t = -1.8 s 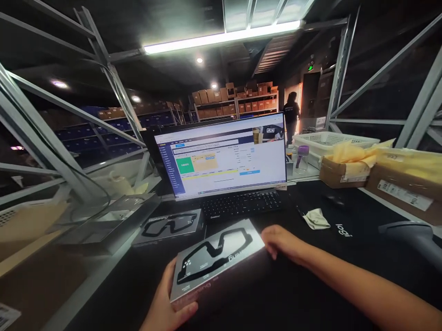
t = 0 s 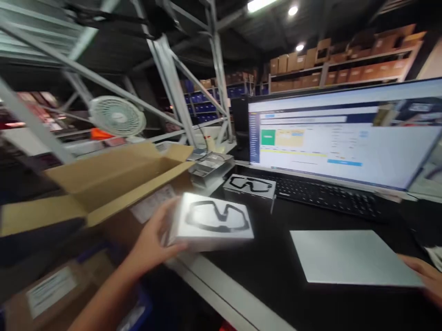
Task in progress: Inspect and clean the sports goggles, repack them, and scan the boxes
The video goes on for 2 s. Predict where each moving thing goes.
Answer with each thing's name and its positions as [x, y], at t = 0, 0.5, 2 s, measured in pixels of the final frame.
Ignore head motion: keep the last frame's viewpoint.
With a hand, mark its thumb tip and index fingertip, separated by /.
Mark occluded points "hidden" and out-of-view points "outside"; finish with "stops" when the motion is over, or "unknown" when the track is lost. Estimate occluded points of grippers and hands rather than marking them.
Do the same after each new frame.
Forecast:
silver box sleeve with goggles print: [213, 222] [222, 196] [209, 199]
silver inner box tray: [349, 259] hidden [321, 260]
left hand: [187, 238]/[175, 199] [225, 206]/[217, 172] [266, 248]/[249, 207]

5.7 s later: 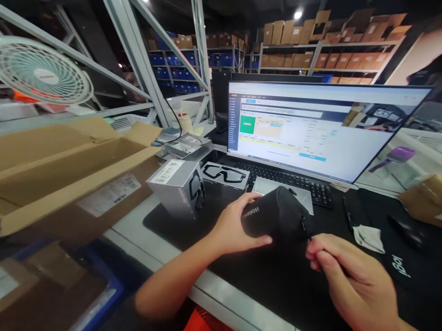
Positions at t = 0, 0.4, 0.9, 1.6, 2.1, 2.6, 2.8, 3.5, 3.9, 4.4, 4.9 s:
black zippered goggles case: [276, 218] [253, 203] [252, 202] [282, 235] [293, 240] stops
grey drawstring pouch: hidden hidden [252, 197] [276, 228] [321, 203] [341, 214] [294, 236] [282, 228] [272, 245] [276, 236] [270, 225]
left hand: [269, 237]/[260, 196] [244, 195]/[244, 188] [241, 197]/[243, 191] [282, 257]/[280, 241] [288, 255]/[297, 286] [277, 241]/[264, 198] [282, 265]/[271, 200] [266, 235]/[271, 219] [270, 257]/[291, 247] [261, 255]/[251, 244] [265, 232]/[258, 205]
right hand: [312, 249]/[301, 252] [253, 262]/[241, 255] [283, 243]/[269, 238] [294, 235]/[285, 224] [326, 203]/[326, 192] [360, 215]/[362, 191] [313, 235]/[299, 224] [315, 226]/[308, 215] [293, 249]/[285, 247] [314, 234]/[305, 239] [302, 244]/[297, 244]

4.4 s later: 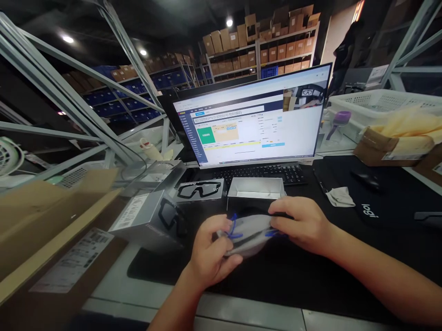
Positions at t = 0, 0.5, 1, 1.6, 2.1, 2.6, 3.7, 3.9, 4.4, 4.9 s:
grey drawstring pouch: [249, 234] [242, 226] [243, 224] [248, 223] [241, 228] [241, 225] [232, 204] [221, 204] [226, 255] [226, 255]
white protective bag: hidden hidden hidden hidden hidden hidden [273, 189] [278, 162] [249, 197] [243, 215]
left hand: [236, 260]/[229, 252] [245, 233]/[229, 211] [234, 227]/[237, 220] [244, 234]/[234, 214] [233, 228]/[226, 220] [233, 228]/[222, 217] [194, 204]/[203, 209] [192, 210]/[191, 201] [243, 221]/[222, 185] [237, 226]/[229, 211]
right hand: [277, 219]/[274, 227] [270, 233]/[265, 235] [278, 223]/[261, 219] [279, 222]/[277, 225] [282, 234]/[273, 236] [269, 228]/[267, 223] [278, 197]/[277, 190] [308, 166]/[308, 164] [278, 198]/[277, 192] [271, 225]/[271, 215]

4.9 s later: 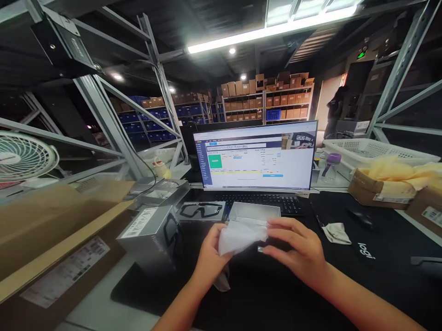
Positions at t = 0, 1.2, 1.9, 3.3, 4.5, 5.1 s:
white protective bag: [242, 235] [255, 267] [249, 242] [234, 214] [229, 231] [220, 235]
clear sports goggles: hidden hidden hidden [286, 184] [250, 235] [250, 227]
left hand: [235, 248]/[229, 232] [244, 263]/[250, 269] [228, 245]/[227, 238] [210, 231]/[210, 210] [232, 230]/[235, 240] [223, 244]/[219, 213]
right hand: [266, 246]/[267, 235] [265, 277]/[257, 273] [280, 234]/[273, 232] [314, 189]/[311, 190] [278, 224]/[276, 228] [276, 219]/[274, 221]

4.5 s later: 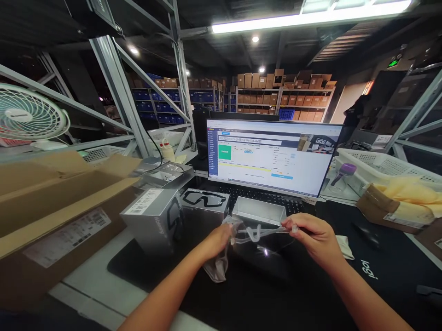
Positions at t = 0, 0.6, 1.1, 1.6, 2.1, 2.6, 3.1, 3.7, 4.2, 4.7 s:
white protective bag: [231, 225] [224, 228] [218, 226] stops
clear sports goggles: [257, 234] [257, 225] [256, 217] [272, 194] [272, 184] [266, 198] [254, 183] [258, 195] [261, 199] [259, 200]
white cleaning cloth: [345, 246] [345, 246] [345, 246] [345, 246] [345, 246] [345, 246] [340, 243] [339, 217] [298, 214] [259, 223]
left hand: [236, 224]/[235, 235] [225, 237]/[225, 205] [244, 244]/[249, 212] [238, 190]/[237, 207] [240, 194]/[254, 200] [258, 209]/[250, 198] [248, 199]/[240, 187] [251, 222]/[257, 195] [247, 223]/[255, 194] [250, 228]/[260, 197]
right hand: [289, 228]/[286, 232] [287, 222]/[283, 224] [286, 218]/[278, 223] [306, 209]/[295, 219] [298, 227]/[294, 224] [264, 244]/[266, 244] [334, 229]/[340, 231] [345, 204]/[349, 211] [312, 198]/[309, 202] [254, 233]/[260, 237]

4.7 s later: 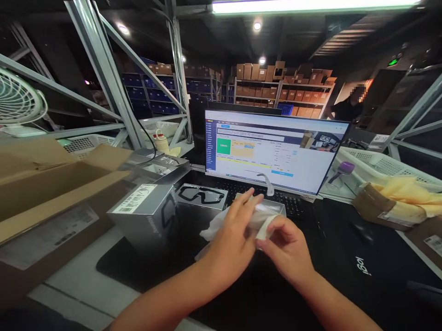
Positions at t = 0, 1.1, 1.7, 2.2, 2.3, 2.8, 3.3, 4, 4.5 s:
clear sports goggles: [262, 200] [269, 211] [271, 208] [273, 206] [271, 209] [275, 212] [274, 217] [268, 220] [266, 224]
white cleaning cloth: [264, 226] [266, 230] [268, 229] [268, 230] [269, 228] [275, 227] [280, 230] [300, 220] [314, 213]
left hand: [252, 229]/[264, 197] [252, 235]/[272, 203] [251, 236]/[273, 204] [251, 233]/[272, 203] [252, 235]/[273, 205] [253, 227]/[271, 204] [249, 233]/[275, 211] [246, 219]/[256, 206] [242, 223]/[260, 211]
right hand: [258, 237]/[264, 240] [264, 238]/[291, 250] [265, 239]/[293, 248] [267, 237]/[294, 250] [267, 239]/[295, 248] [276, 224]/[299, 248] [290, 214]/[308, 228] unknown

